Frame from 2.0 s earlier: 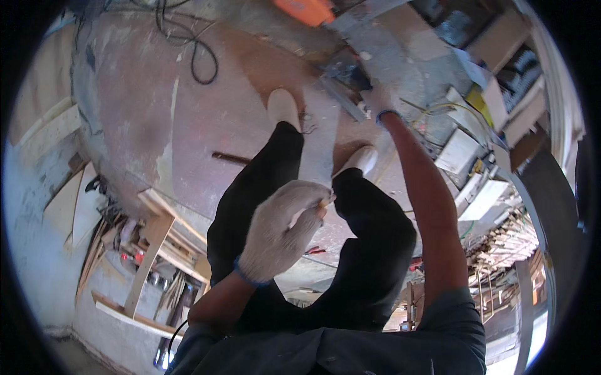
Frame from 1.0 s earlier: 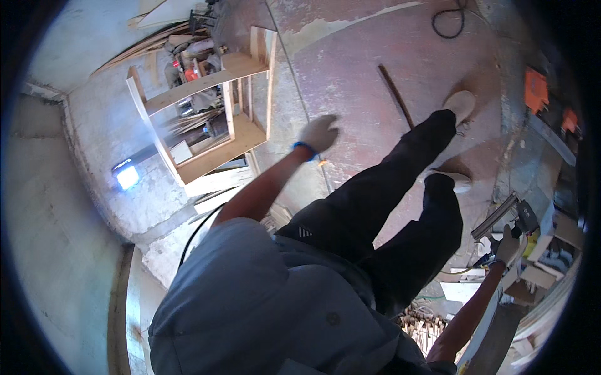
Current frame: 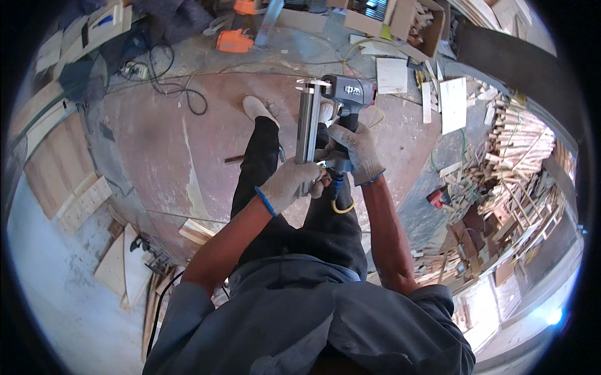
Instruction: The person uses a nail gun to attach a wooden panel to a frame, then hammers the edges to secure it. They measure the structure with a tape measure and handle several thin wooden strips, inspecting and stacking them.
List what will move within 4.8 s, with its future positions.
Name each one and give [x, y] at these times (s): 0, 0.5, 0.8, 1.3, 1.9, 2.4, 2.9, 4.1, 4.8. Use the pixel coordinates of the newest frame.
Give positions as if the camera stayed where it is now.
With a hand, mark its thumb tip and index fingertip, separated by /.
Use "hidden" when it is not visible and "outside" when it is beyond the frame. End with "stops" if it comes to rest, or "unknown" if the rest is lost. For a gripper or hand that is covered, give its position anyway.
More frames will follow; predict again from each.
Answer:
gray pneumatic nail gun: [336, 108] [355, 125] [368, 121] [386, 99] [368, 86] [376, 65] [407, 44] [291, 293] [289, 310]
strip of metal staples: hidden hidden hidden hidden hidden outside [335, 16] [266, 330] hidden
yellow air hose: [342, 210] [359, 217] [384, 211] [399, 134] [342, 122] [359, 90] [454, 174] [332, 356] [330, 353]
left hand: [320, 166]/[328, 163] [337, 232]/[329, 222] [343, 223]/[342, 204] [293, 28]/[291, 27] outside outside [285, 52]/[276, 13] [268, 332]/[250, 330] [287, 326]/[270, 325]
right hand: [332, 129]/[331, 128] [355, 128]/[340, 128] [371, 123]/[363, 124] [393, 98]/[384, 100] [368, 86]/[361, 90] [378, 69]/[366, 68] [412, 59]/[400, 67] [301, 300]/[301, 293] [300, 302]/[302, 297]

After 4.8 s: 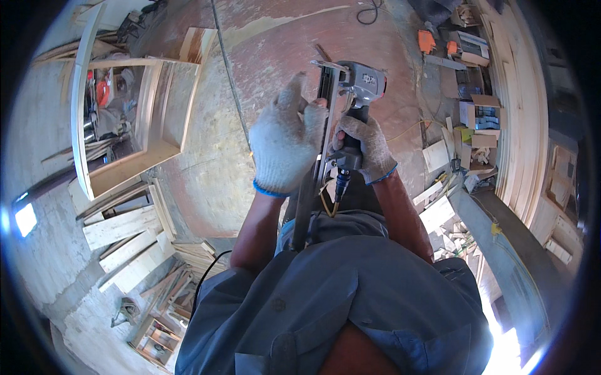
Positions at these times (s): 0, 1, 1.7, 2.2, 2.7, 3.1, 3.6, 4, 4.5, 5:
gray pneumatic nail gun: [347, 103] [180, 108] [113, 52] [78, 62] [75, 61] [79, 58] [83, 60] [59, 73] [65, 65] [70, 58]
yellow air hose: [329, 210] [214, 182] [133, 107] [82, 102] [74, 97] [75, 88] [76, 91] [62, 108] [35, 110] [70, 82]
left hand: [314, 110]/[301, 84] [157, 148]/[167, 134] [84, 132]/[85, 127] [77, 113]/[78, 112] [82, 108]/[82, 106] [81, 110]/[81, 107] [80, 109]/[81, 108] [81, 111]/[81, 110] [86, 106]/[85, 103] [83, 114]/[80, 109]
right hand: [344, 121]/[343, 123] [193, 112]/[199, 111] [114, 60]/[118, 55] [80, 70]/[85, 63] [76, 66]/[80, 60] [79, 64]/[84, 56] [82, 66]/[87, 60] [60, 78]/[64, 72] [46, 80]/[49, 74] [70, 63]/[74, 56]

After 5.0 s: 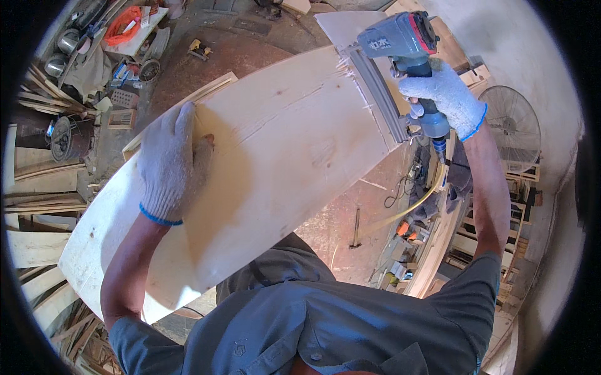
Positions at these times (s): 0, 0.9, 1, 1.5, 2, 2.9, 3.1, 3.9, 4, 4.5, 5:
gray pneumatic nail gun: [396, 62] [381, 65] [379, 69] [340, 84] [309, 84] [344, 52] [325, 58] [197, 101] [182, 111] [119, 154] [69, 203]
yellow air hose: [418, 203] [418, 204] [386, 205] [374, 261] [338, 282] [372, 225] [365, 236] [299, 276] [291, 284] [239, 303] [178, 330]
left hand: [199, 139]/[189, 105] [213, 144]/[199, 111] [213, 143]/[199, 108] [85, 246]/[68, 225] [66, 247]/[60, 237] [65, 257]/[65, 246] [64, 253]/[64, 243] [67, 253]/[65, 241] stops
right hand: [401, 85]/[396, 77] [393, 89]/[393, 73] [392, 96]/[388, 79] [358, 115]/[346, 85] [323, 125]/[319, 95] [343, 67]/[351, 63] [327, 76]/[330, 67] [220, 141]/[228, 122] [206, 150]/[214, 130] [144, 191]/[151, 169] [91, 237]/[96, 216]

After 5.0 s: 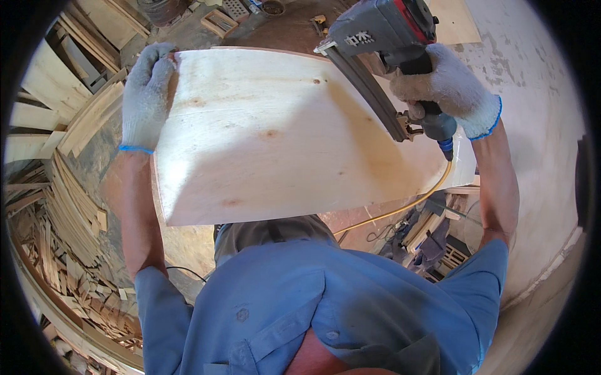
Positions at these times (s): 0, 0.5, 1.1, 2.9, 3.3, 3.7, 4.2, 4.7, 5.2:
gray pneumatic nail gun: [380, 49] [329, 33] [243, 24] [461, 202] [454, 197] [447, 199] [440, 201] [436, 204] [425, 210]
yellow air hose: [408, 206] [391, 203] [349, 214] [430, 256] [429, 253] [428, 250] [422, 253] [412, 263] [393, 277]
left hand: [167, 56]/[175, 53] [179, 56]/[186, 50] [156, 58]/[155, 41] [328, 175]/[363, 156] [334, 176]/[364, 157] [333, 177]/[365, 155] [336, 182]/[378, 156] [351, 183]/[380, 155] [180, 143]/[162, 110]
right hand: [393, 91]/[398, 87] [345, 75]/[357, 72] [265, 58]/[287, 59] [455, 215]/[455, 205] [446, 215]/[448, 205] [443, 219]/[443, 208] [433, 223]/[435, 212] [428, 225]/[429, 211] [413, 236]/[417, 222]

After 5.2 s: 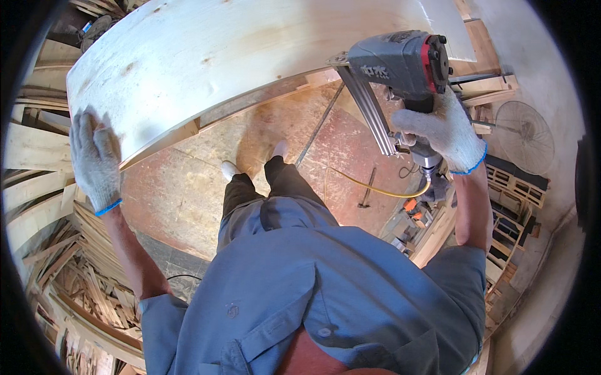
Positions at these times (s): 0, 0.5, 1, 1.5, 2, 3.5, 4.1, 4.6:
gray pneumatic nail gun: [394, 77] [389, 74] [357, 69] [322, 71] [291, 63] [240, 94] [297, 174] [333, 194]
yellow air hose: [390, 193] [391, 198] [367, 196] [340, 200] [316, 204] [278, 208] [318, 255] [305, 250]
left hand: [102, 124]/[87, 109] [90, 136]/[78, 124] [94, 129]/[82, 119] [101, 123]/[90, 111] [102, 125]/[93, 110] [100, 141]/[112, 120] [291, 230]/[294, 231] [345, 229]/[347, 239]
right hand: [392, 118]/[395, 101] [379, 120]/[384, 103] [330, 132]/[337, 117] [276, 138]/[285, 123] [218, 156]/[229, 137] [180, 195]/[189, 181] [295, 197]/[295, 198] [353, 200]/[346, 203]

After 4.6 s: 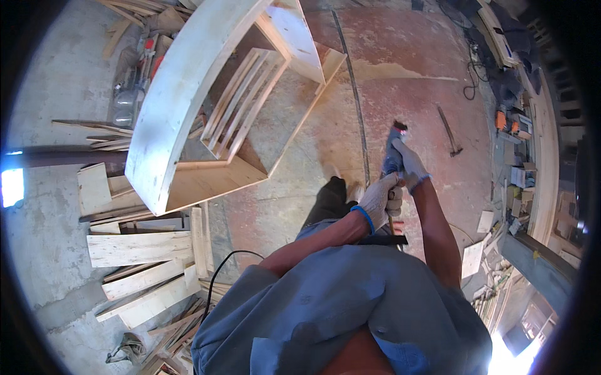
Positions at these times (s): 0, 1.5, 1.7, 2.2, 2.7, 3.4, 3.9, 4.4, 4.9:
gray pneumatic nail gun: [394, 155] [395, 141] [410, 163] [428, 175] [428, 175] hidden hidden hidden hidden
wooden-handled hammer: [448, 131] [448, 131] [448, 131] [448, 131] [448, 131] [448, 131] [444, 132] [456, 147] [423, 56]
yellow air hose: [392, 225] [444, 201] [440, 232] [448, 216] [448, 205] hidden hidden hidden hidden
left hand: [394, 174]/[402, 183] [322, 142]/[314, 144] [278, 184]/[279, 191] [339, 157]/[335, 163] [369, 129]/[367, 134] [366, 135]/[364, 139] [371, 133]/[369, 136] [362, 254]/[358, 258] [330, 91]/[325, 86]
right hand: [393, 142]/[389, 150] [483, 230]/[479, 240] [466, 268]/[461, 276] [438, 195]/[435, 201] [433, 140]/[433, 143] [435, 136]/[431, 140] [438, 132]/[433, 133] [450, 165]/[450, 165] [444, 95]/[442, 96]

